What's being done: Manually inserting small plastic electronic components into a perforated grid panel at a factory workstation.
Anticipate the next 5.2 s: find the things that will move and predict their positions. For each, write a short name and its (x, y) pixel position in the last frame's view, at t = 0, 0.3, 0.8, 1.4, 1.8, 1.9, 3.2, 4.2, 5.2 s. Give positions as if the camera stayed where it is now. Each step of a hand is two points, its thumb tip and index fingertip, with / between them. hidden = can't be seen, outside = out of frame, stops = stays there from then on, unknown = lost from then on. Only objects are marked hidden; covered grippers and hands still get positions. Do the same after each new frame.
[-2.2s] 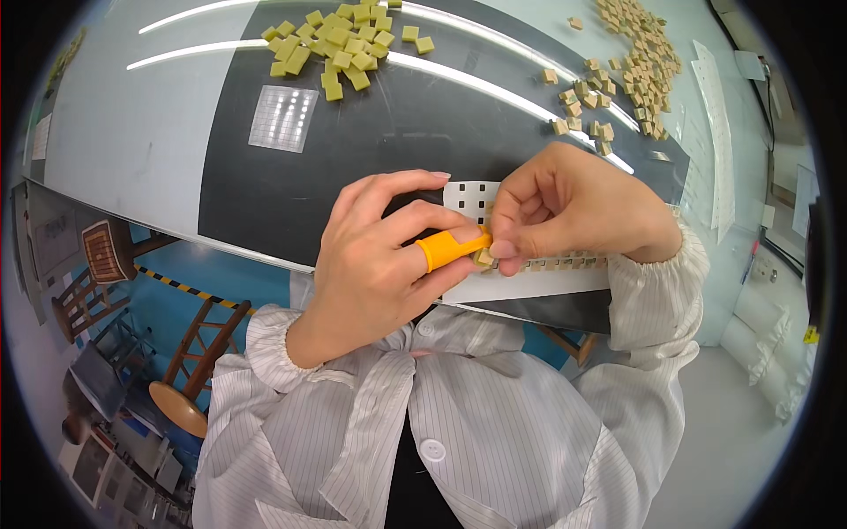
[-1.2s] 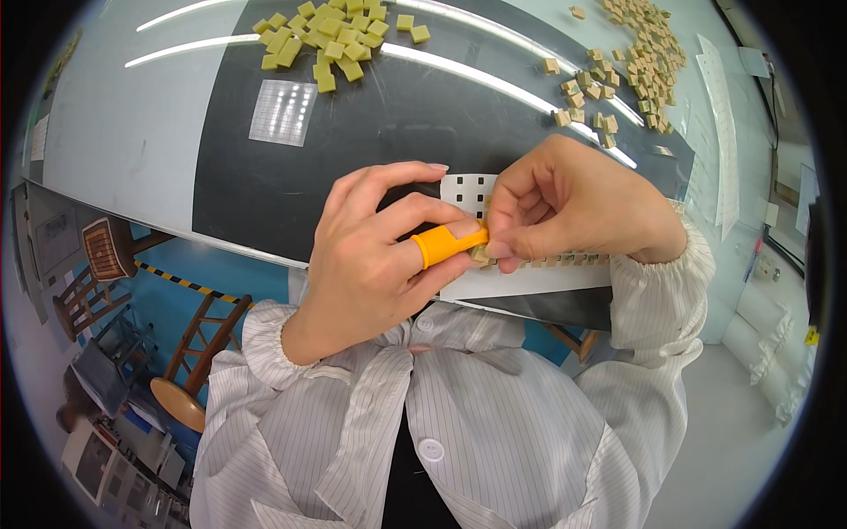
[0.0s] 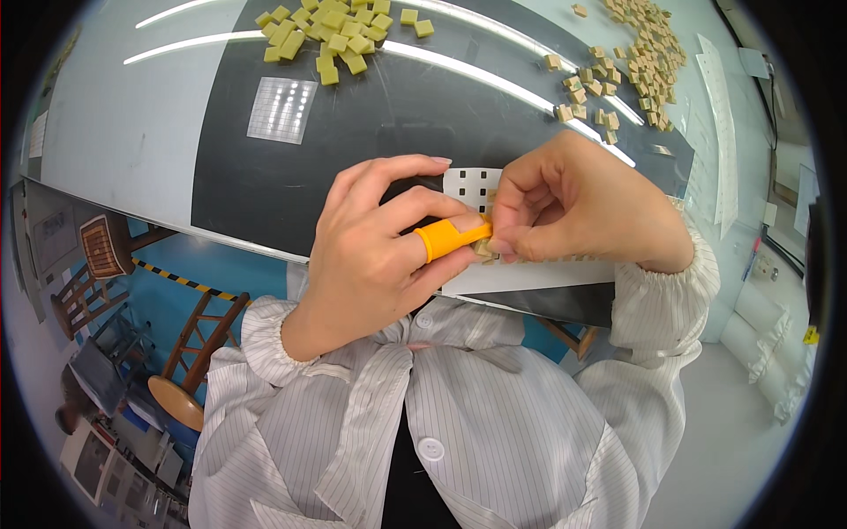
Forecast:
small tan-faced component: (488, 249) (489, 248) (490, 249) (481, 252) (575, 166) hidden hidden hidden hidden
small tan-faced component: hidden hidden hidden hidden (490, 202) (490, 202) (499, 205) (495, 205) (504, 252)
right hand: (515, 251)/(507, 245) (514, 246)/(511, 241) (532, 251)/(522, 227) (488, 269)/(498, 237) (557, 200)/(577, 174) (560, 199)/(577, 177) (503, 219)/(517, 205) (502, 219)/(516, 206) (513, 251)/(510, 253)

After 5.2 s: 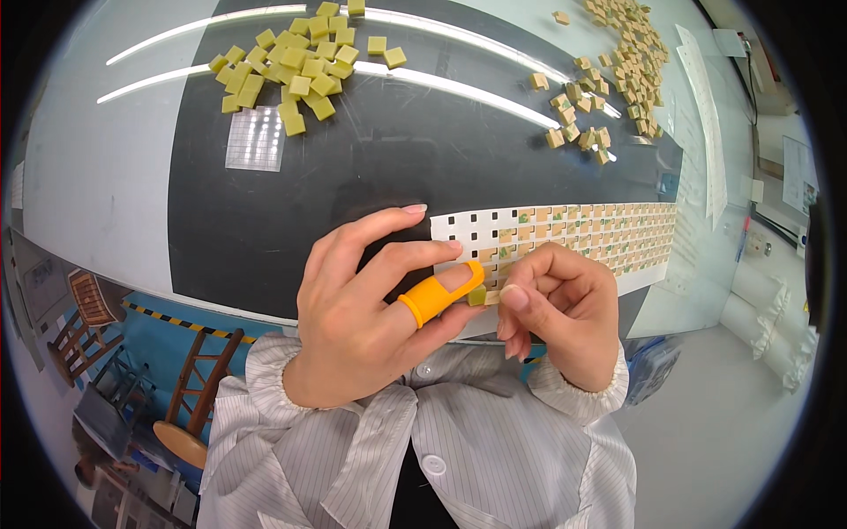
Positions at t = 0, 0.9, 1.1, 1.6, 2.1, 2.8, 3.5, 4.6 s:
small tan-faced component: (499, 294) (481, 296) (481, 295) (477, 293) (488, 299) hidden hidden hidden
small tan-faced component: hidden hidden hidden hidden (505, 235) (503, 234) (505, 235) (482, 296)
right hand: (508, 292)/(505, 292) (491, 294)/(491, 296) (492, 294)/(492, 297) (478, 297)/(494, 283) (493, 307)/(500, 294) (510, 249)/(521, 233) (514, 243)/(524, 236) (493, 295)/(492, 297)

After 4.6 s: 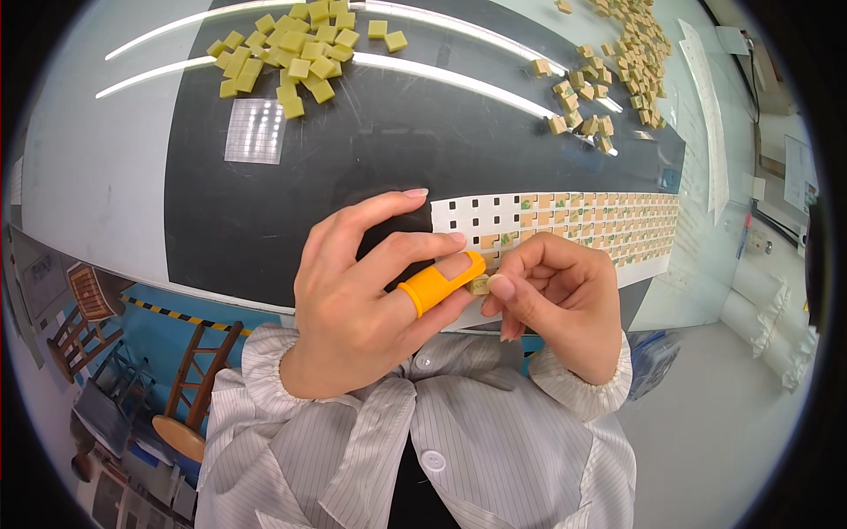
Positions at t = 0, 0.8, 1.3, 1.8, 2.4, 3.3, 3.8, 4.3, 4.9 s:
small tan-faced component: (484, 284) (483, 285) (482, 285) (483, 283) (547, 142) stops
right hand: (496, 284)/(495, 285) (495, 285)/(496, 285) (491, 284)/(493, 285) (480, 283)/(499, 285) (520, 239)/(535, 216) (500, 259)/(507, 241) (502, 253)/(508, 238) (497, 253)/(508, 239) (507, 264)/(517, 258)

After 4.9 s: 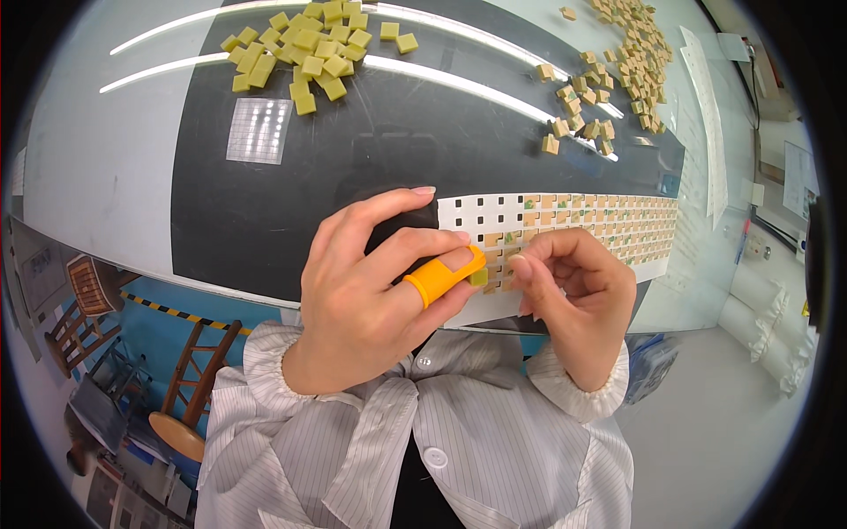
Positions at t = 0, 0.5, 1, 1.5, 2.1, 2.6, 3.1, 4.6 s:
small tan-faced component: (492, 241) (493, 240) (496, 241) (484, 278) (480, 278) (480, 278) (480, 275) hidden
right hand: (510, 263)/(519, 258) (496, 254)/(509, 235) (498, 250)/(511, 245) (496, 276)/(496, 280) (491, 276)/(493, 281) (490, 278)/(494, 281) (484, 278)/(498, 260) (521, 247)/(532, 238)

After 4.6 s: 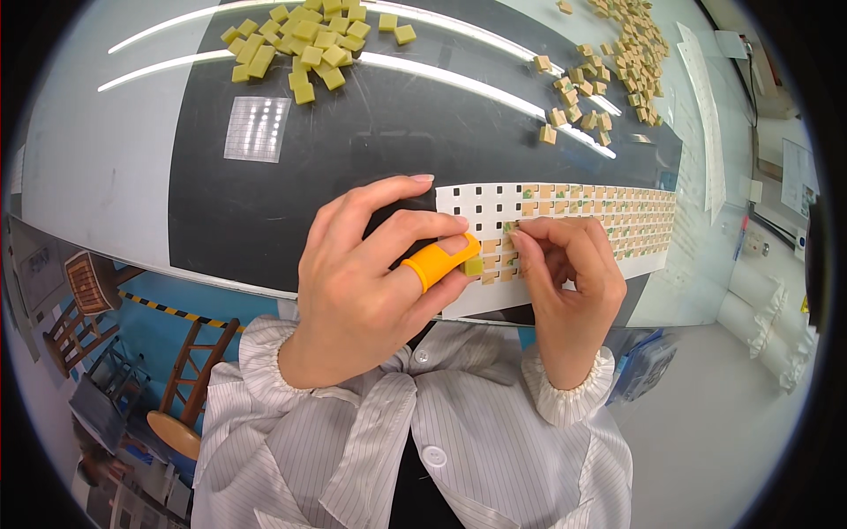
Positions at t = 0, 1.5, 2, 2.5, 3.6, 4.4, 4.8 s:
small tan-faced component: (510, 229) (479, 266) (478, 264) (555, 129) stops
small tan-faced component: hidden hidden hidden (491, 244) (508, 260) (477, 266) (475, 266)
right hand: (519, 238)/(530, 229) (489, 266)/(489, 269) (474, 270)/(492, 264) (530, 229)/(545, 211) (513, 254)/(524, 253) (485, 262)/(493, 265) (482, 258)/(493, 268)

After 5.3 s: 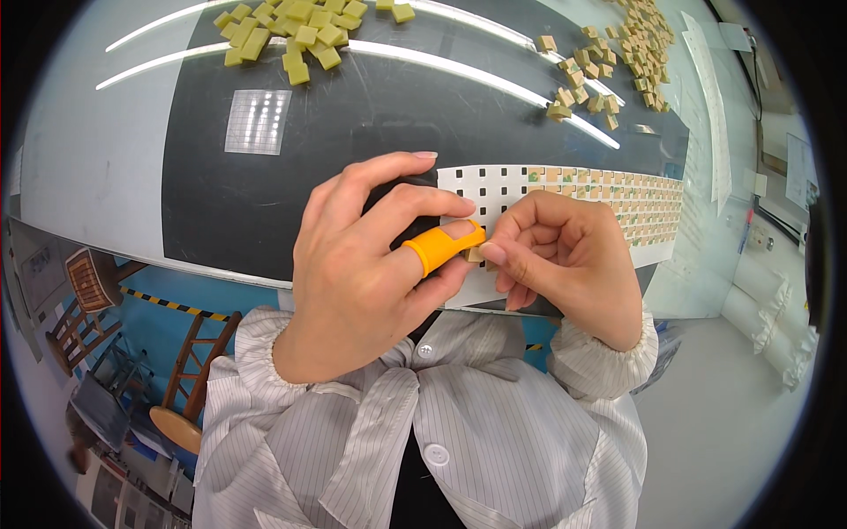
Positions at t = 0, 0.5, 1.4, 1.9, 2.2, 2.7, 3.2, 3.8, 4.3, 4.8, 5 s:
small tan-faced component: hidden hidden (512, 226) (514, 226) (514, 228) (515, 228) (522, 239) (482, 253) (482, 254) (481, 253) hidden
right hand: (485, 250)/(494, 251) (485, 253)/(502, 237) (531, 240)/(541, 224) (524, 239)/(534, 225) (523, 241)/(534, 225) (523, 239)/(533, 224) (525, 242)/(541, 236) (494, 251)/(493, 260) (493, 250)/(492, 259) (487, 251)/(496, 261) (476, 252)/(500, 254)

